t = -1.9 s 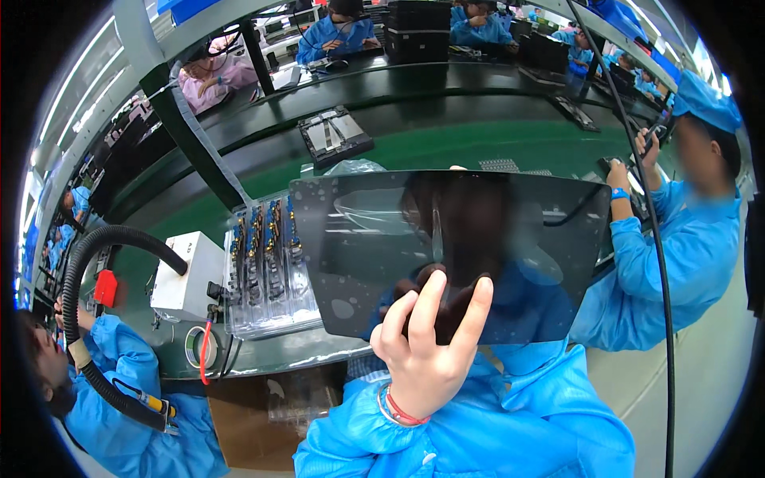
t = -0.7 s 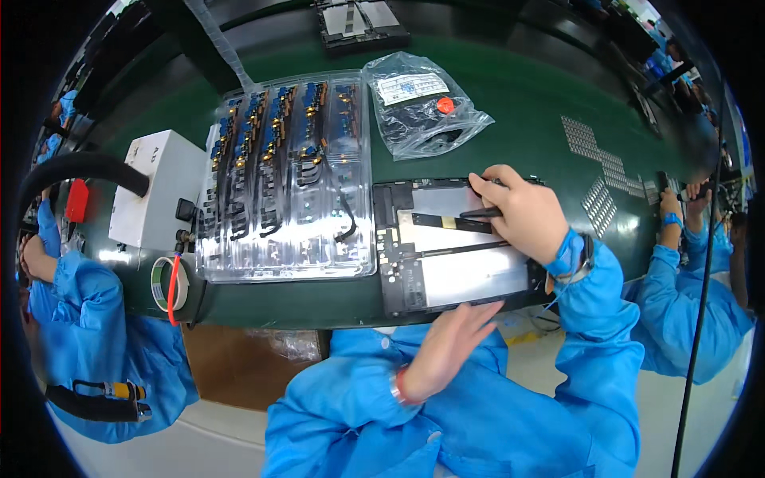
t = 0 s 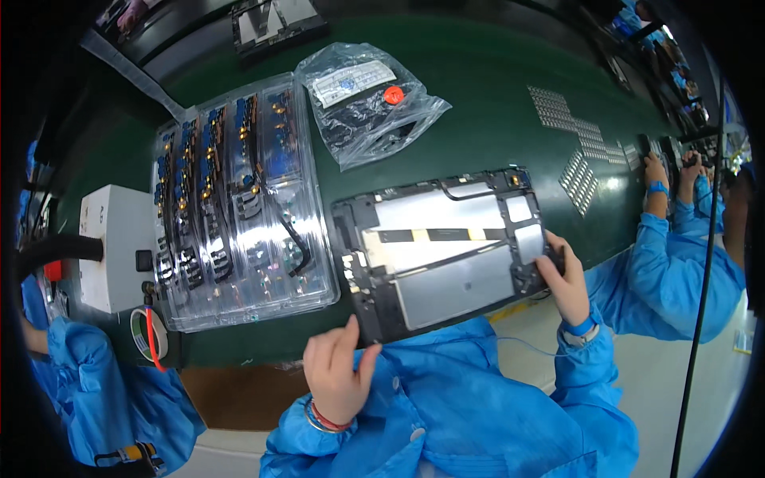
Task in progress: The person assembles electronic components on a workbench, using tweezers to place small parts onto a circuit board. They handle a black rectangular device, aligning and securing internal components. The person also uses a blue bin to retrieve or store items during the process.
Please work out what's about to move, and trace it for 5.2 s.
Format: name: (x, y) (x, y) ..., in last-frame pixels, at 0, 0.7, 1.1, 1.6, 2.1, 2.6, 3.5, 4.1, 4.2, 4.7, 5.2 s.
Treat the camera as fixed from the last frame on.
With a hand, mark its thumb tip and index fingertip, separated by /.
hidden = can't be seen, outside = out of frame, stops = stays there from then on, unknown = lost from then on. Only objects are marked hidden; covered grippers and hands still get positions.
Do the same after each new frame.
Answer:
black tablet with flex cable fitted: (440, 253) (421, 2) (411, 17) outside stops
black foam pad: (403, 99) (416, 23) (409, 41) (357, 19) stops
black tweezers: (555, 256) (520, 20) (498, 25) (480, 57) (456, 137) (432, 138) (436, 169) (430, 165) (428, 163) (436, 137) (437, 126)
left hand: (379, 348)/(354, 319) (335, 334)/(342, 314) (344, 343)/(352, 325) (330, 336)/(343, 318) (290, 390)/(305, 382) unknown
right hand: (542, 260)/(542, 231) (500, 9)/(504, 23) (476, 22)/(482, 37) (467, 62)/(454, 52) (444, 141)/(438, 132) (421, 143)/(416, 142) (426, 166)/(433, 178) (418, 165)/(420, 173) (416, 164)/(416, 170) (423, 143)/(416, 152) (425, 133)/(417, 143)

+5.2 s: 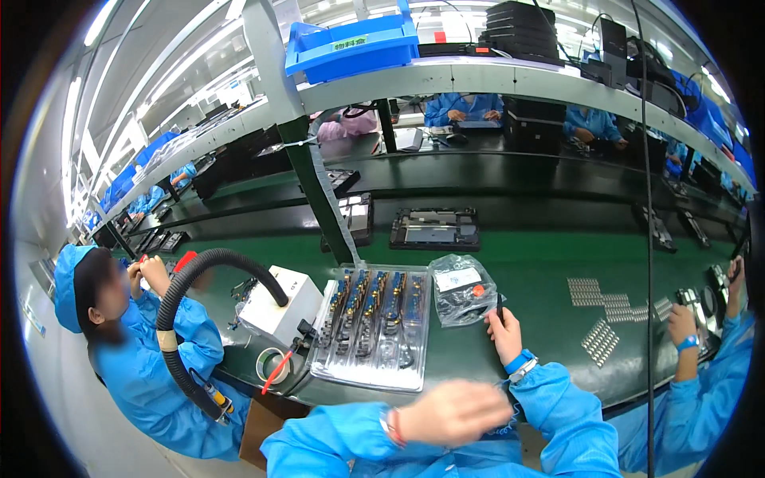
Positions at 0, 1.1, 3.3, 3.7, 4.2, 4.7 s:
black tweezers: (500, 308) (485, 319) (484, 328) (484, 328) (479, 320) (474, 318)
left hand: (478, 416)/(502, 405) (502, 436)/(519, 427) unknown
right hand: (492, 312)/(487, 318) (476, 323)/(475, 320) (474, 334)/(472, 333) (474, 334)/(472, 333) (472, 326)/(471, 322) (469, 325)/(468, 322)

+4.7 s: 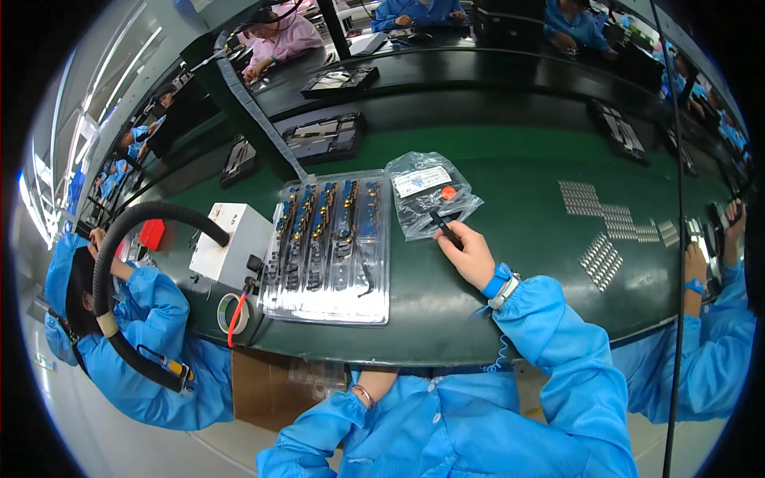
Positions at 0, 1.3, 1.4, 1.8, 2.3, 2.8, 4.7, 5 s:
black tweezers: (446, 229) (462, 212) (476, 216) (483, 206) (471, 215) (474, 215) (236, 373) (237, 372)
left hand: (397, 366)/(399, 356) (471, 398)/(473, 389) (457, 401)/(464, 385) (453, 306)/(447, 288) (461, 274)/(438, 238) (461, 276)/(440, 238) (252, 390)/(249, 387) (242, 397)/(239, 394)
right hand: (440, 238)/(439, 234) (458, 227)/(450, 233) (468, 221)/(457, 228) (467, 210)/(464, 213) (450, 220)/(452, 206) (455, 222)/(455, 212) (223, 384)/(223, 388) (223, 382)/(224, 387)

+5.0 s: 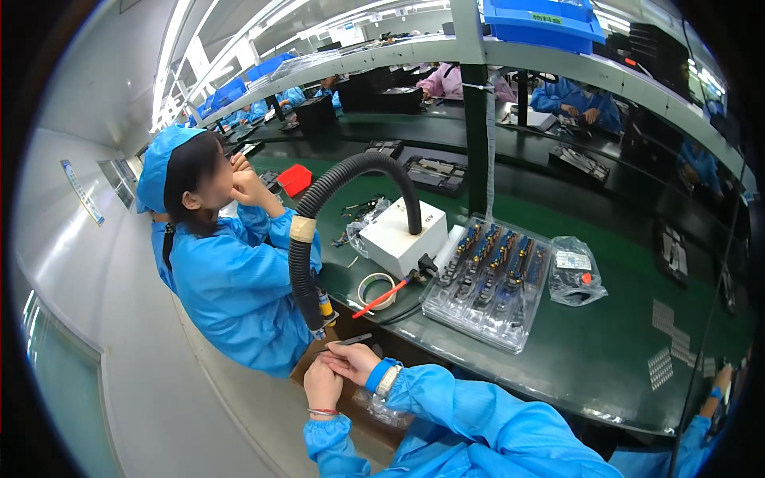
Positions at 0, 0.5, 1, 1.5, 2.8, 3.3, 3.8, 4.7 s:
black tweezers: (350, 341) (462, 345) (600, 300) (598, 308) hidden (603, 312) (604, 312) hidden
left hand: (337, 364)/(335, 359) (399, 360)/(404, 353) (562, 412)/(574, 408) (558, 418)/(575, 416) (562, 416)/(581, 413) unknown
right hand: (331, 343)/(325, 346) (459, 346)/(444, 345) (591, 298)/(588, 293) (584, 308)/(583, 302) unknown

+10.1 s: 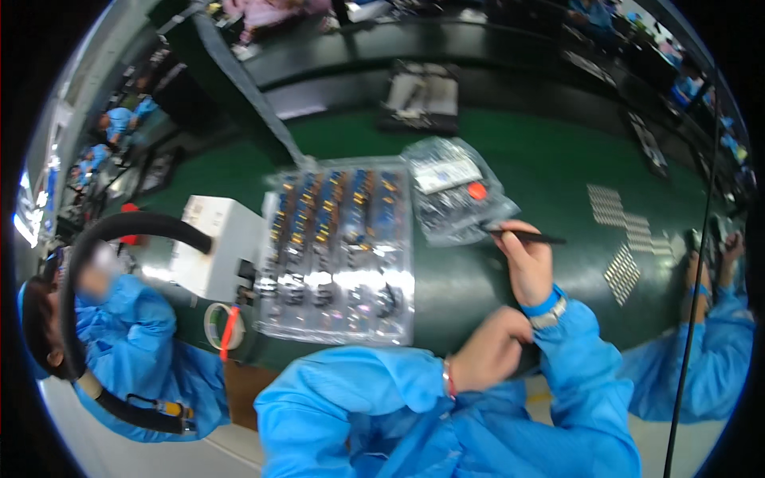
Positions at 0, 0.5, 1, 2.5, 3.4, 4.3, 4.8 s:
black tweezers: (526, 235) (517, 264) (497, 280) (497, 341) (501, 353) (481, 359) (484, 368)
black tablet with open back: (647, 141) (647, 141) (647, 141) (647, 141) (647, 141) (647, 141) (593, 108)
left hand: (514, 345)/(529, 333) (480, 282)/(481, 245) (467, 283)/(491, 257) (509, 343)/(500, 345) (512, 356)/(506, 351) (501, 357)/(493, 362) (500, 366)/(496, 367)
right hand: (506, 237)/(503, 225) (501, 275)/(493, 256) (487, 297)/(478, 262) (497, 249)/(489, 238) (496, 249)/(488, 238) (612, 157)/(616, 148) (598, 132)/(605, 129)

